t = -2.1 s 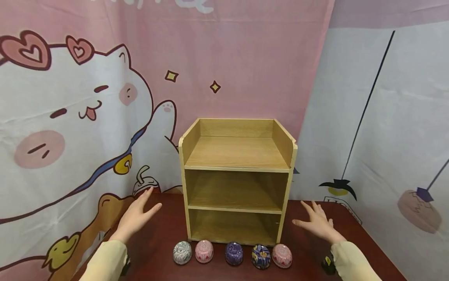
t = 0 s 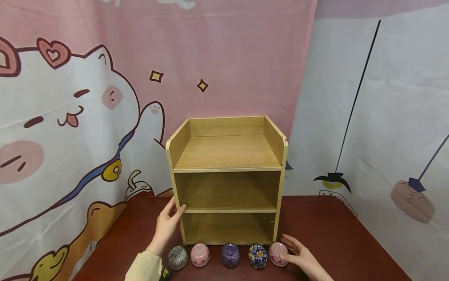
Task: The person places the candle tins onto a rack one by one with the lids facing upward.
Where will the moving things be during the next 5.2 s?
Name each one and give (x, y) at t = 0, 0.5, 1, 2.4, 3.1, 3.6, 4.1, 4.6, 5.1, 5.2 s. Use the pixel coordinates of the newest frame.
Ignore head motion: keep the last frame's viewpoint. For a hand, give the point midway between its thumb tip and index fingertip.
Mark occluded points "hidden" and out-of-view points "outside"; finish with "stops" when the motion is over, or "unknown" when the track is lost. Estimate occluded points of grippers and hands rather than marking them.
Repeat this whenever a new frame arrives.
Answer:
left hand: (186, 200) (186, 201) (186, 201) (187, 202) (183, 205) (180, 212) stops
right hand: (288, 245) (286, 249) (284, 252) stops

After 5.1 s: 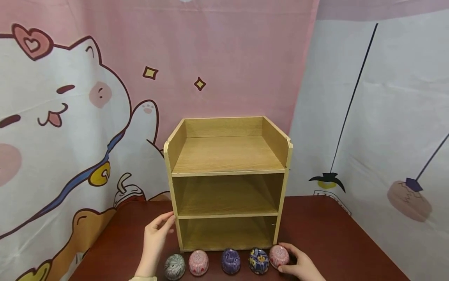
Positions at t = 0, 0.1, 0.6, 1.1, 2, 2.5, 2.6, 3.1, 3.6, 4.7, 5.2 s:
pink candle tin with red hearts: (279, 257) (279, 256) (282, 254) (283, 253) (280, 249) (274, 245) (275, 244) (271, 241) (267, 240) (262, 237) (260, 237)
right hand: (284, 257) (284, 256) (287, 254) (287, 252) (284, 248) (280, 243) (281, 243) (277, 240) (273, 239) (267, 236) (264, 234)

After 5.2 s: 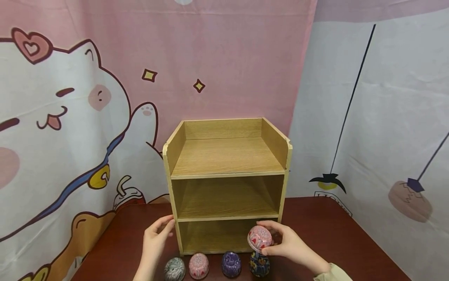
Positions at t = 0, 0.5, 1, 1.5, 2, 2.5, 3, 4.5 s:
pink candle tin with red hearts: (260, 239) (259, 238) (258, 237) (258, 237) (258, 236) (259, 235) (257, 234) (254, 226)
right hand: (264, 237) (262, 235) (262, 235) (261, 236) (261, 235) (261, 232) (258, 232) (256, 224)

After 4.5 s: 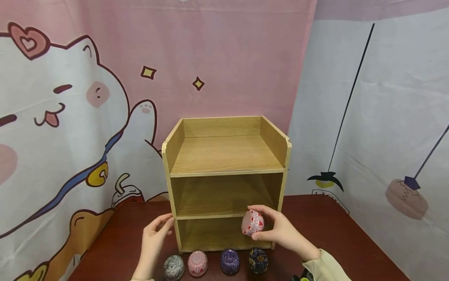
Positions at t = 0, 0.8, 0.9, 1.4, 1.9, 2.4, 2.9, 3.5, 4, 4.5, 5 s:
pink candle tin with red hearts: (253, 223) (251, 218) (251, 218) (251, 215) (249, 214) (248, 212) (248, 210) (245, 207) (242, 205) (241, 202) (237, 200)
right hand: (255, 222) (255, 217) (255, 216) (254, 214) (253, 213) (252, 212) (253, 210) (251, 207) (248, 204) (246, 202) (243, 199)

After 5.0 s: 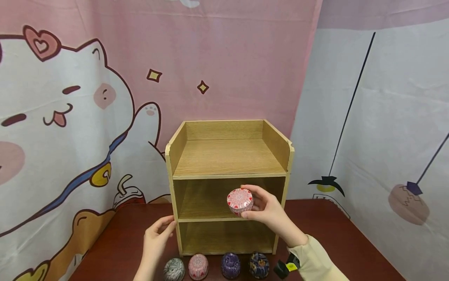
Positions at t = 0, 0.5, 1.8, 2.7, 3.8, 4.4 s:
pink candle tin with red hearts: (240, 201) (240, 199) (233, 178) (226, 159) (217, 153) (212, 151)
right hand: (246, 201) (246, 198) (239, 178) (232, 158) (223, 151) (218, 150)

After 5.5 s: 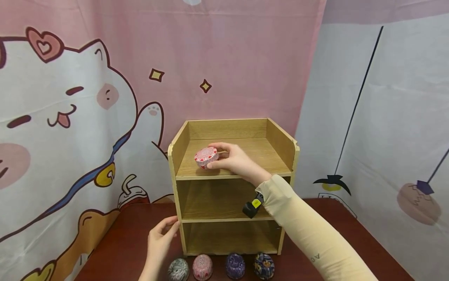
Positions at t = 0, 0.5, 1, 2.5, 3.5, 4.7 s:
pink candle tin with red hearts: (207, 158) (203, 160) (198, 161) (191, 163) stops
right hand: (212, 156) (207, 158) (203, 159) (197, 160) (199, 161) (266, 212)

